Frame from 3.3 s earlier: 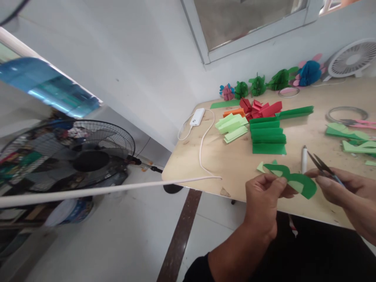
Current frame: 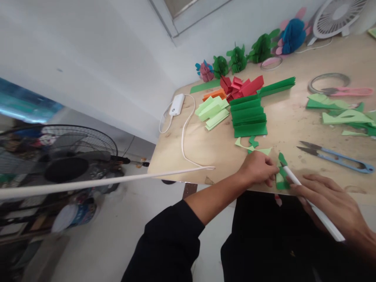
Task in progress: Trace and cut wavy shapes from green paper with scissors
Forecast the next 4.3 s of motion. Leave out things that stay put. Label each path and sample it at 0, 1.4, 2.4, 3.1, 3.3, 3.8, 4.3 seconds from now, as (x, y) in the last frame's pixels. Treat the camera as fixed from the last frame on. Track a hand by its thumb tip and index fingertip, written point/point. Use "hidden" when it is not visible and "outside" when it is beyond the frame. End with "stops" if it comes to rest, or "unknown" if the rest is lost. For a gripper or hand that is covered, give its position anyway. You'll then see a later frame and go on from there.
white pen: (311, 202) (308, 200) (294, 165) (290, 164) (290, 164) (308, 162) (301, 164)
left hand: (277, 172)/(276, 177) (279, 190)/(278, 176) (278, 191)/(278, 178) (274, 186)/(280, 175) (275, 190)/(280, 180) stops
right hand: (301, 195)/(289, 190) (299, 195)/(289, 184) (282, 167)/(278, 155) (280, 167)/(276, 156) (280, 166)/(276, 156) (302, 163)/(297, 157) (286, 163)/(285, 160)

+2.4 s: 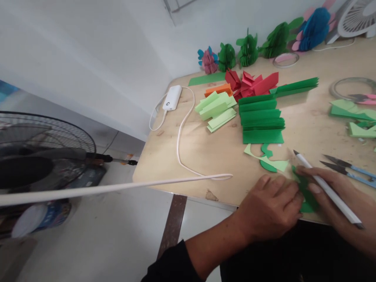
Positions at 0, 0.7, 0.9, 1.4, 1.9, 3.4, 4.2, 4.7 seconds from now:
white pen: (328, 190) (321, 186) (321, 186) (352, 189) (341, 190) (336, 192) (336, 187) (335, 187)
right hand: (309, 189)/(301, 172) (306, 188)/(299, 172) (306, 187)/(298, 172) (343, 190)/(330, 178) (317, 185)/(311, 179) (310, 184)/(303, 176) (312, 182)/(310, 179) (309, 183)/(308, 179)

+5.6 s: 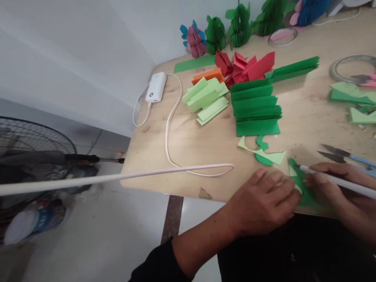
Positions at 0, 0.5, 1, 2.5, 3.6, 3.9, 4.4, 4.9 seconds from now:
white pen: (337, 181) (335, 182) (339, 184) (352, 227) (347, 226) (348, 226) (348, 223) (346, 220)
left hand: (295, 214)/(295, 194) (296, 213)/(293, 194) (295, 191)/(292, 190) (294, 183)/(289, 178) (288, 182)/(289, 179) (284, 184)/(290, 182) (281, 186)/(292, 181) (280, 186)/(291, 182)
right hand: (314, 176)/(311, 172) (309, 178)/(306, 171) (309, 180)/(306, 171) (323, 203)/(308, 186) (318, 202)/(304, 190) (318, 202)/(309, 188) (319, 203)/(317, 186) (320, 203)/(310, 185)

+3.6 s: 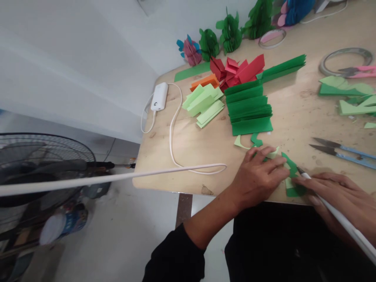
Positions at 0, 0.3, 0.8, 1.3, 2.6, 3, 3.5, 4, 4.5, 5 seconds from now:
white pen: (337, 213) (335, 212) (333, 208) (332, 206) (320, 169) (322, 169) (323, 170) (324, 173) (325, 176) (327, 179)
left hand: (282, 175)/(284, 172) (279, 177)/(285, 175) (276, 179)/(287, 175) (275, 179)/(286, 175) stops
right hand: (311, 193)/(297, 182) (311, 193)/(298, 179) (311, 193)/(302, 176) (311, 193)/(297, 176) (296, 166)/(296, 165) (295, 166)/(295, 165) (294, 167)/(294, 166) (295, 168)/(295, 167) (297, 170)/(297, 169) (302, 174)/(301, 172)

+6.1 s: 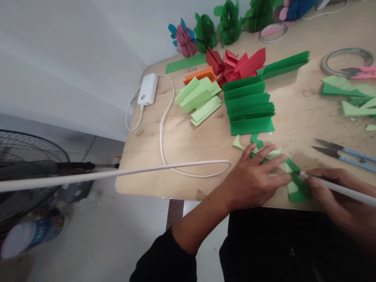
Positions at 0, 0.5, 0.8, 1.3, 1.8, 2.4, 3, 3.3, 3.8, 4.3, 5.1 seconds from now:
white pen: (337, 188) (334, 180) (332, 178) (331, 177) (330, 178) (330, 177) (331, 178) stops
right hand: (310, 180)/(310, 177) (307, 176)/(303, 176) (305, 175)/(303, 177) (304, 174)/(301, 176) (302, 175)/(299, 175) (302, 174)/(300, 176) (305, 176)/(303, 177) (304, 177)/(302, 177) (309, 177)/(306, 177) (309, 175)/(308, 176) (308, 174)/(308, 173)

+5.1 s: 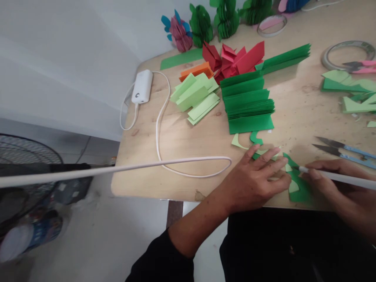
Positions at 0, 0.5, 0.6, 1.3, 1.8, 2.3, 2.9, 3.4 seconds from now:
white pen: (336, 177) (336, 176) (337, 175) (341, 173) (356, 234) (357, 240) (360, 244) (359, 243)
left hand: (277, 183)/(284, 179) (278, 182)/(285, 179) (278, 182)/(285, 179) (277, 182)/(284, 179) (274, 183)/(285, 177) (275, 200)/(283, 190) (276, 202)/(287, 189) (277, 209)/(293, 199)
right hand: (310, 174)/(309, 172) (308, 173)/(306, 171) (307, 173)/(304, 171) (313, 169)/(309, 165) (317, 199)/(304, 188) (313, 198)/(302, 190) stops

